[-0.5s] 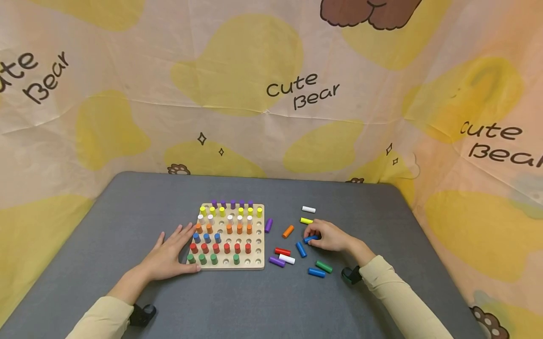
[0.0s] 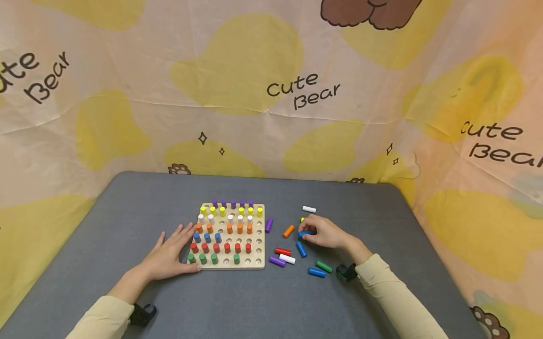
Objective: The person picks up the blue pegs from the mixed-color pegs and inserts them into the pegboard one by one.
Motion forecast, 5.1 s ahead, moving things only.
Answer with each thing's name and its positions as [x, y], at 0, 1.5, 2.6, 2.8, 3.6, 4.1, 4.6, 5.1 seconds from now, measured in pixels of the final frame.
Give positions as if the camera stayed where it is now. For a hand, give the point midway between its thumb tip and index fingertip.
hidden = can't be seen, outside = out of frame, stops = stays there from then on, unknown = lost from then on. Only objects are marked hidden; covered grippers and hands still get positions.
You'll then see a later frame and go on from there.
blue peg: [304, 234] [267, 221] [232, 233] [230, 234] [229, 235] stops
right hand: [298, 236] [262, 222] [227, 232] [225, 233] [223, 236] [223, 237] [224, 236] [229, 233]

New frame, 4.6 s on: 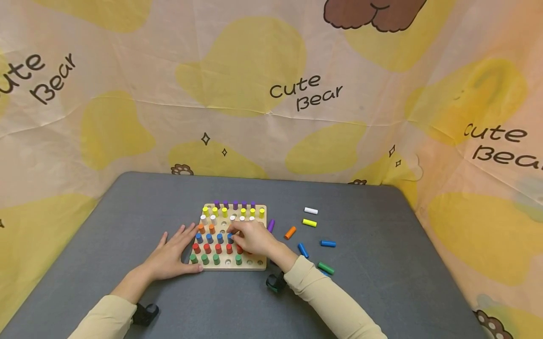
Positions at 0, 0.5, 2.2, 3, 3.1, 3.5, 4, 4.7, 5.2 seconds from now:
blue peg: [303, 250] [303, 250] [303, 250] [303, 250] [303, 250] [303, 251] [303, 248] [299, 236] [291, 231]
right hand: [226, 237] [231, 233] [291, 236] [299, 250] [299, 251] [298, 252] [299, 249] [293, 237] [286, 231]

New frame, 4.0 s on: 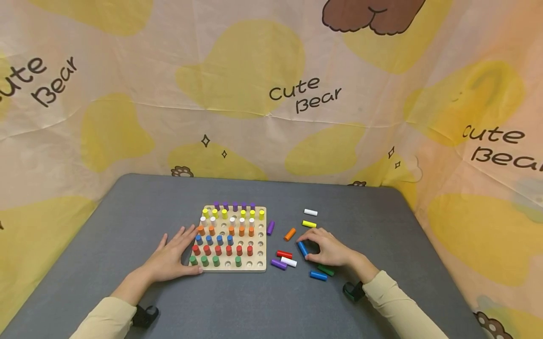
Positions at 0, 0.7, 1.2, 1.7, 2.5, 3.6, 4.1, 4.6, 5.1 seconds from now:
blue peg: [303, 250] [298, 237] [290, 232] [281, 230] [255, 233] [240, 238] stops
right hand: [298, 250] [293, 239] [285, 232] [274, 231] [250, 234] [236, 238] [236, 240] [236, 240] [238, 236]

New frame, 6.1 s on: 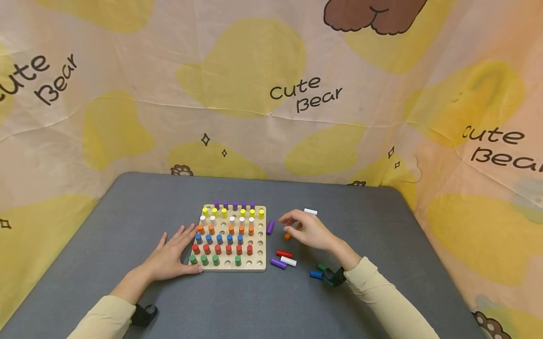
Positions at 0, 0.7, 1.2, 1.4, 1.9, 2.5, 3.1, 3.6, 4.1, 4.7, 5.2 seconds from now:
blue peg: [326, 245] [326, 245] [326, 245] [326, 245] [327, 244] [323, 238] [309, 235] [297, 229] [284, 227] [264, 231] [254, 235]
right hand: [279, 227] [308, 232] [318, 240] [319, 242] [320, 245] [316, 241] [303, 237] [291, 231] [278, 228] [259, 231] [249, 235]

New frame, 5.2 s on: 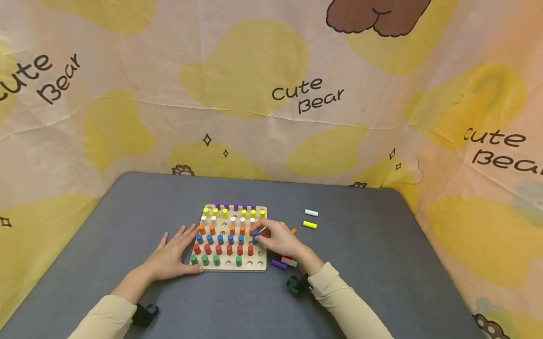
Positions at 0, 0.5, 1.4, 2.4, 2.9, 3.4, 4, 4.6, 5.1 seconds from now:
right hand: [250, 235] [248, 239] [248, 240] [268, 238] [283, 250] [299, 260] [309, 270] [312, 274] [311, 277]

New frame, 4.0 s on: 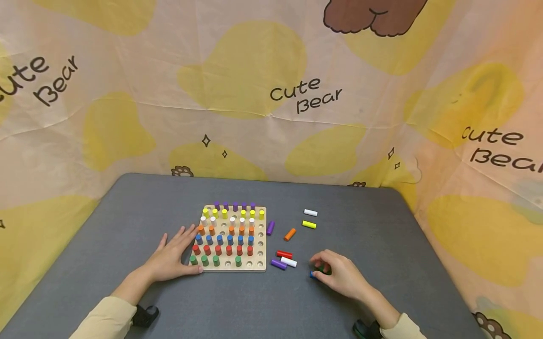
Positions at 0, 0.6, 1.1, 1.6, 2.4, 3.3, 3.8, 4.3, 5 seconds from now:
blue peg: [315, 275] [315, 275] [317, 276] [316, 273] [298, 253] [271, 240] [264, 236] [262, 240] [261, 241]
right hand: [309, 270] [312, 274] [311, 277] [310, 274] [293, 254] [266, 240] [259, 237] [257, 240] [255, 242]

